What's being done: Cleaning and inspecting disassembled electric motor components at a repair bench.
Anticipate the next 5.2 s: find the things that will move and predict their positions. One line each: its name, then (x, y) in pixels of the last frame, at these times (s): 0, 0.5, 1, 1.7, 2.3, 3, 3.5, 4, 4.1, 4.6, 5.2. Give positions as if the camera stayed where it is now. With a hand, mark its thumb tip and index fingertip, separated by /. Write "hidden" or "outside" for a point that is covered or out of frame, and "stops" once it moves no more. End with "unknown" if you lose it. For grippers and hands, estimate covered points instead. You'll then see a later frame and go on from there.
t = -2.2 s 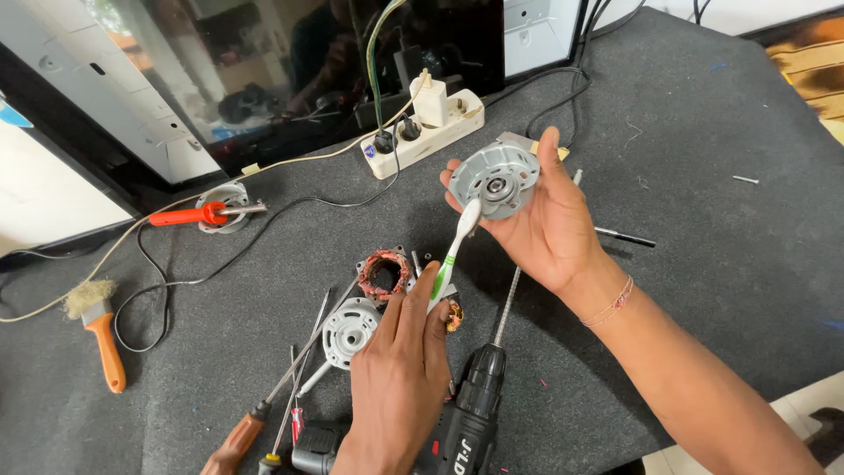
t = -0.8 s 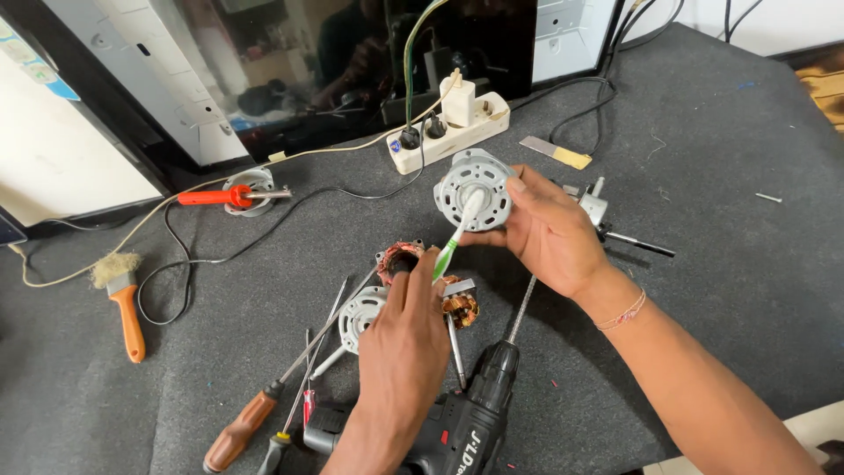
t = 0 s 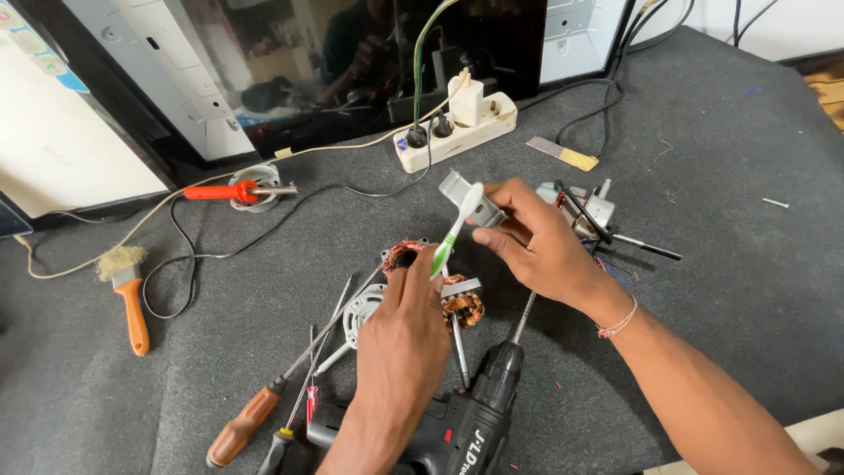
grey metal motor end cover: (472, 199) (477, 196) (481, 195) (501, 183) (492, 185) (489, 193) (500, 185) (507, 187) (499, 194) (501, 187) (498, 195)
green and white toothbrush: (443, 251) (438, 249) (430, 246) (455, 260) (454, 257) (444, 255) (448, 262) (452, 264) (443, 255) (445, 259) (464, 272)
left hand: (432, 283)/(431, 245) (427, 280)/(425, 242) (423, 273)/(418, 237) (443, 290)/(442, 251) (442, 287)/(439, 250) (439, 288)/(431, 252) (438, 293)/(437, 259) (441, 291)/(437, 253) (431, 284)/(429, 248) (433, 290)/(432, 252) (448, 300)/(446, 262)
right hand: (477, 239)/(484, 220) (481, 234)/(487, 213) (484, 233)/(490, 212) (539, 171)/(535, 189) (536, 176)/(509, 171) (515, 196)/(496, 180) (526, 187)/(509, 174) (542, 176)/(516, 168) (532, 185)/(508, 182) (531, 181)/(508, 170) (526, 185)/(505, 184)

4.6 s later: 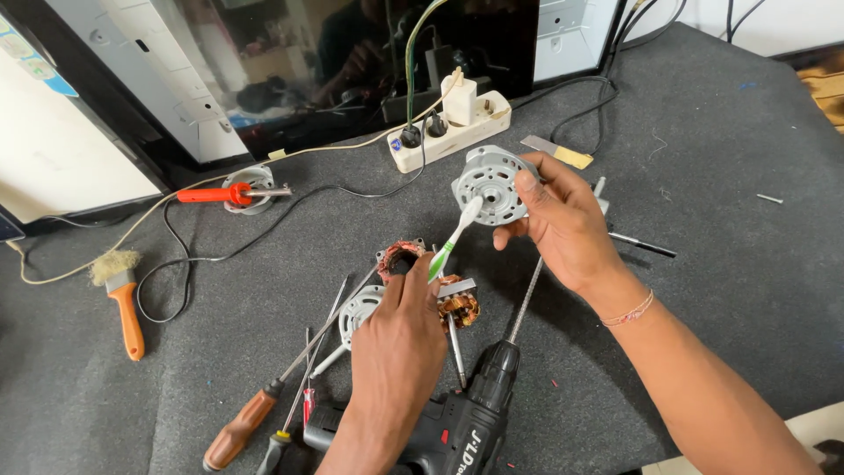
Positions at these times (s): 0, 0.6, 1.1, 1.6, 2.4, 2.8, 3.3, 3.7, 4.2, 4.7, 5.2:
grey metal motor end cover: (493, 187) (491, 195) (487, 196) (489, 188) (480, 192) (482, 191) (467, 203) (476, 192) (472, 201) (477, 194) (498, 183)
green and white toothbrush: (439, 260) (458, 273) (450, 265) (453, 266) (448, 255) (455, 258) (441, 257) (451, 261) (449, 259) (447, 261) (422, 256)
left hand: (428, 291)/(426, 253) (442, 301)/(440, 262) (431, 294)/(428, 251) (443, 293)/(434, 252) (436, 293)/(423, 241) (445, 298)/(432, 247) (435, 293)/(420, 243) (440, 297)/(428, 250) (436, 296)/(426, 249) (427, 302)/(421, 247) (415, 282)/(396, 243)
right hand: (523, 180)/(500, 170) (518, 184)/(498, 184) (512, 187)/(494, 186) (517, 189)/(500, 180) (513, 192)/(507, 200) (510, 197)/(504, 199) (496, 208)/(487, 207) (503, 195)/(504, 200) (498, 208)/(493, 208) (506, 201)/(499, 203) (532, 187)/(517, 172)

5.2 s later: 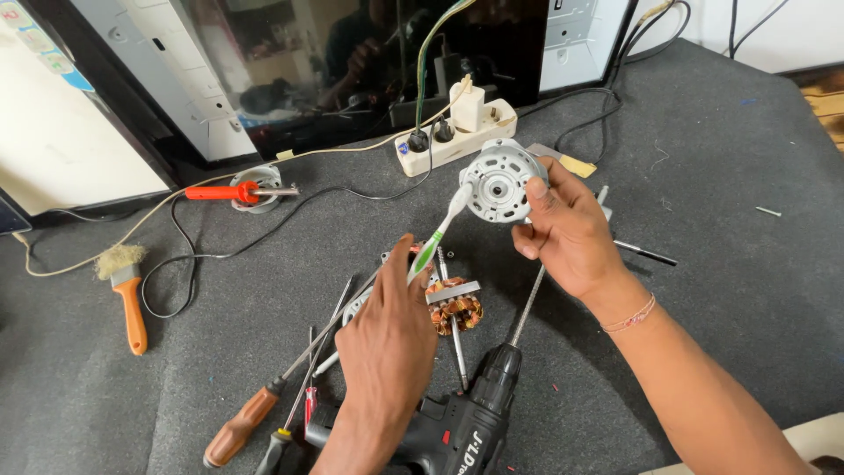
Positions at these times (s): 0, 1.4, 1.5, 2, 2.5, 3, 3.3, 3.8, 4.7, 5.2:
grey metal motor end cover: (501, 181) (498, 202) (501, 196) (482, 194) (472, 214) (474, 203) (470, 209) (486, 208) (496, 193) (482, 201)
green and white toothbrush: (425, 253) (448, 258) (444, 253) (448, 258) (430, 251) (446, 257) (455, 259) (422, 247) stops
left hand: (417, 278)/(398, 240) (434, 286)/(430, 266) (434, 279)/(428, 259) (442, 288)/(433, 263) (420, 278)/(416, 252) (435, 279)/(429, 260) (431, 277)/(433, 257) (404, 266)/(404, 250) (422, 274)/(413, 256) (426, 267)/(417, 255)
right hand: (535, 185)/(520, 171) (531, 181)/(506, 180) (539, 178)/(510, 174) (516, 195)/(491, 175) (504, 206)/(475, 195) (485, 240)/(487, 187) (474, 234)/(468, 197) (486, 229)/(483, 194) (500, 219)/(512, 202) (496, 230)/(488, 208)

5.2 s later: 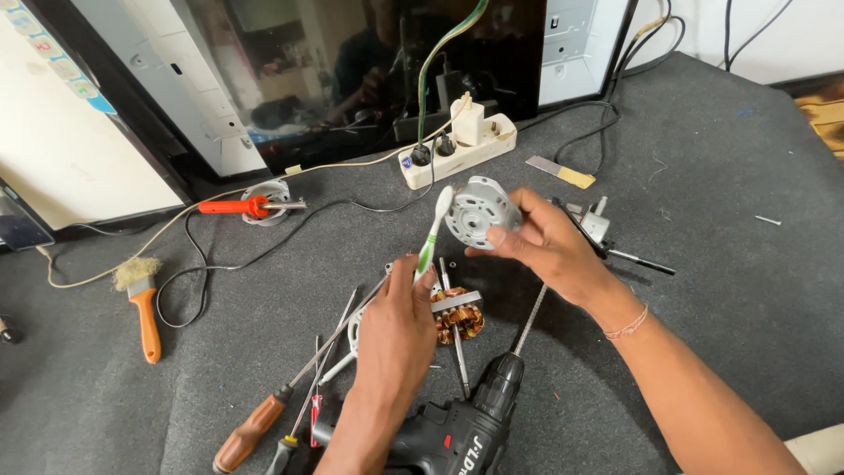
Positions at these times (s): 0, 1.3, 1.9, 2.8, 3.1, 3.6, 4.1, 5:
grey metal motor end cover: (481, 212) (518, 201) (502, 220) (524, 199) (521, 200) (514, 219) (524, 218) (539, 209)
green and white toothbrush: (426, 255) (465, 272) (460, 273) (463, 273) (467, 275) (472, 275) (483, 286) (478, 284)
left hand: (428, 276)/(419, 265) (454, 297)/(452, 274) (451, 296)/(449, 274) (452, 297)/(448, 279) (455, 297)/(449, 277) (455, 299)/(455, 276) (463, 305)/(466, 287) (458, 303)/(458, 285)
right hand: (494, 240)/(487, 218) (518, 249)/(500, 162) (514, 218)/(491, 201) (559, 171)/(507, 192) (556, 167)/(499, 193) (544, 182)/(477, 206) (564, 179)/(471, 194) (576, 175)/(496, 182)

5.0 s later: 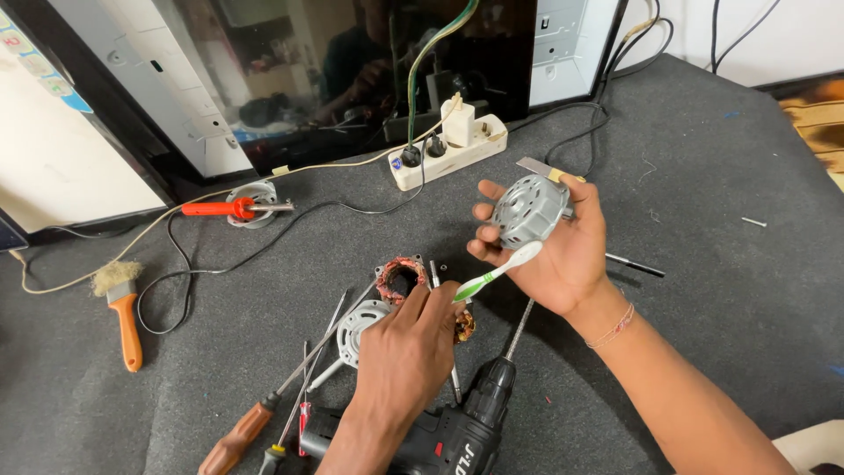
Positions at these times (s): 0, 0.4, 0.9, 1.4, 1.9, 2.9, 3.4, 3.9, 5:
grey metal motor end cover: (531, 211) (515, 198) (522, 214) (533, 216) (513, 235) (499, 238) (509, 235) (503, 243) (510, 252)
green and white toothbrush: (470, 288) (449, 275) (449, 273) (467, 284) (452, 273) (458, 274) stops
left hand: (449, 307)/(450, 288) (436, 295)/(432, 288) (439, 292)/(431, 278) (448, 303)/(443, 296) (434, 295)/(431, 270) (438, 321)/(441, 271) (439, 319)/(448, 273) (433, 322)/(441, 273) (440, 320)/(441, 275)
right hand: (568, 178)/(488, 184) (555, 177)/(529, 166) (554, 177)/(522, 170) (570, 171)/(525, 171) (517, 221)/(497, 196) (509, 230)/(488, 191) (524, 221)/(505, 187) (518, 220)/(494, 200) (539, 229)/(493, 219)

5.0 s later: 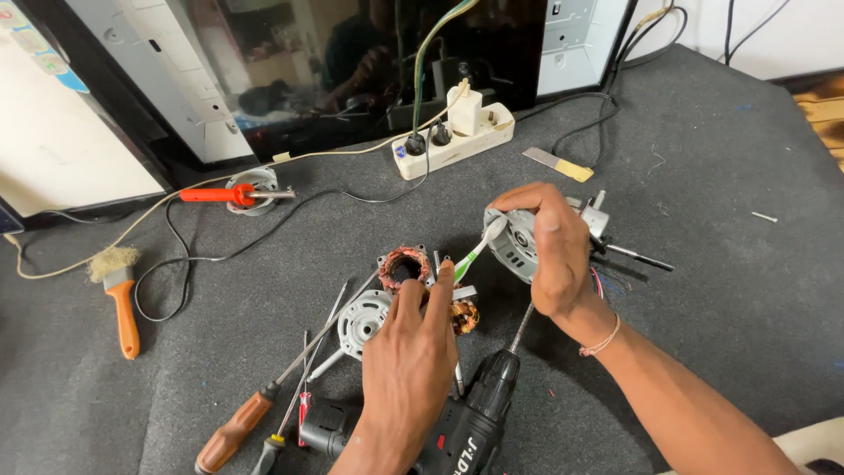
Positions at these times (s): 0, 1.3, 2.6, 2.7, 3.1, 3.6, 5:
grey metal motor end cover: (516, 243) (535, 234) (525, 241) (526, 238) (530, 233) (539, 233) (541, 233)
green and white toothbrush: (460, 269) (478, 280) (469, 275) (480, 278) (492, 291) (483, 284) (495, 290)
left hand: (441, 311)/(443, 265) (447, 316)/(463, 274) (447, 304)/(453, 264) (462, 317)/(463, 275) (473, 322)/(474, 285) (455, 311)/(466, 273) (470, 317)/(479, 283)
right hand: (546, 220)/(499, 209) (577, 202)/(517, 202) (558, 234)/(504, 209) (557, 234)/(505, 207) (584, 209)/(515, 201) (606, 181)/(520, 210) (609, 166)/(525, 208)

